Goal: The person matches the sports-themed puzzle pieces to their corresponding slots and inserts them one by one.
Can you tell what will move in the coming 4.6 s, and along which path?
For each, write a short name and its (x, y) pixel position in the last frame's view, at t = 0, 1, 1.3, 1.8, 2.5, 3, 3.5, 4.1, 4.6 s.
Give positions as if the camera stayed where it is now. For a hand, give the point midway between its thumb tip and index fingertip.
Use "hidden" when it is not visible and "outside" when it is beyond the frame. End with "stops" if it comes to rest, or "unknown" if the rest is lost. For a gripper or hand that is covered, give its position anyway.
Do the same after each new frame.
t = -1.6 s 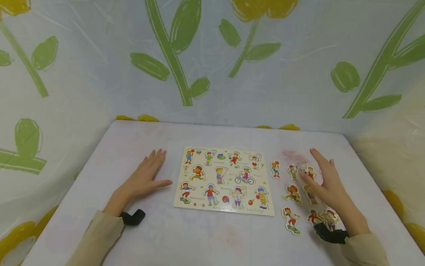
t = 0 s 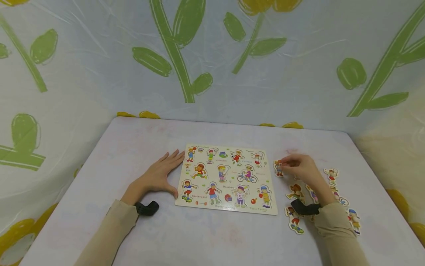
basketball player puzzle piece: (278, 168) (279, 168) (278, 168) (276, 164) (264, 156) (252, 152) (239, 148) (223, 146) (210, 147)
right hand: (287, 165) (286, 168) (285, 168) (284, 163) (272, 155) (260, 151) (247, 146) (230, 143) (217, 145)

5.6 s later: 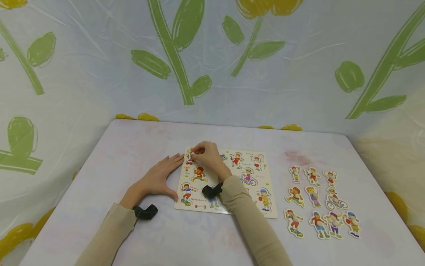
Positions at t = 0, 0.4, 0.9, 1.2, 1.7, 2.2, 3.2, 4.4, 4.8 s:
right hand: (199, 153) (197, 154) (196, 155) (197, 156) (196, 156) (197, 154) (225, 154) (270, 153) (286, 154)

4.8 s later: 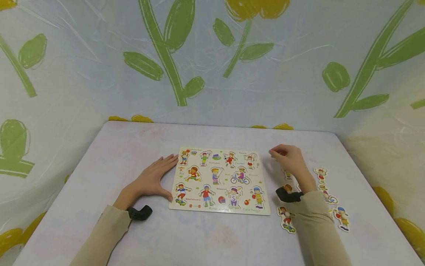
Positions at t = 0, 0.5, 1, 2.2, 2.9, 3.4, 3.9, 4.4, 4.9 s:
green-shirted player puzzle piece: (288, 174) (288, 174) (287, 171) (275, 166) (261, 159) (249, 156) (237, 153) (224, 154) (214, 156)
right hand: (277, 152) (291, 165) (294, 173) (283, 167) (268, 159) (256, 156) (243, 154) (231, 155) (220, 156)

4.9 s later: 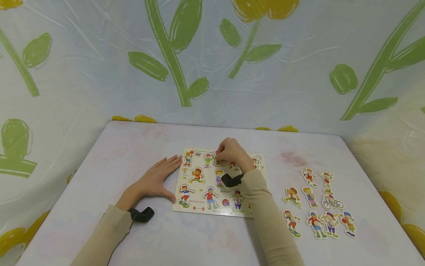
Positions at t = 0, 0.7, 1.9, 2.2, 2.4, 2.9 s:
green-shirted player puzzle piece: (218, 157) (208, 159) stops
right hand: (224, 158) (217, 159) (215, 161) (214, 161) (214, 161) (218, 159)

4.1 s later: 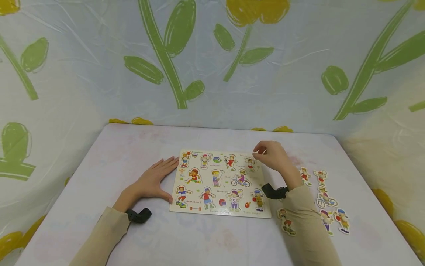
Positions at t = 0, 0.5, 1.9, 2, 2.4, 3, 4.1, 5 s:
soccer player puzzle piece: (304, 175) (304, 175) (305, 177) (304, 177) (303, 174) (293, 164) (264, 152) (237, 158)
right hand: (261, 153) (287, 157) (312, 175) (311, 174) (310, 172) (299, 162) (270, 150) (243, 155)

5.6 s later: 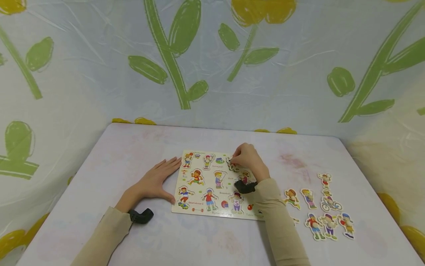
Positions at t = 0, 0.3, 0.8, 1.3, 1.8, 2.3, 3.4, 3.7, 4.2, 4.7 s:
right hand: (240, 160) (240, 162) (239, 162) (242, 156) (258, 152) (285, 153) (331, 176) (331, 180) (330, 180) (325, 177)

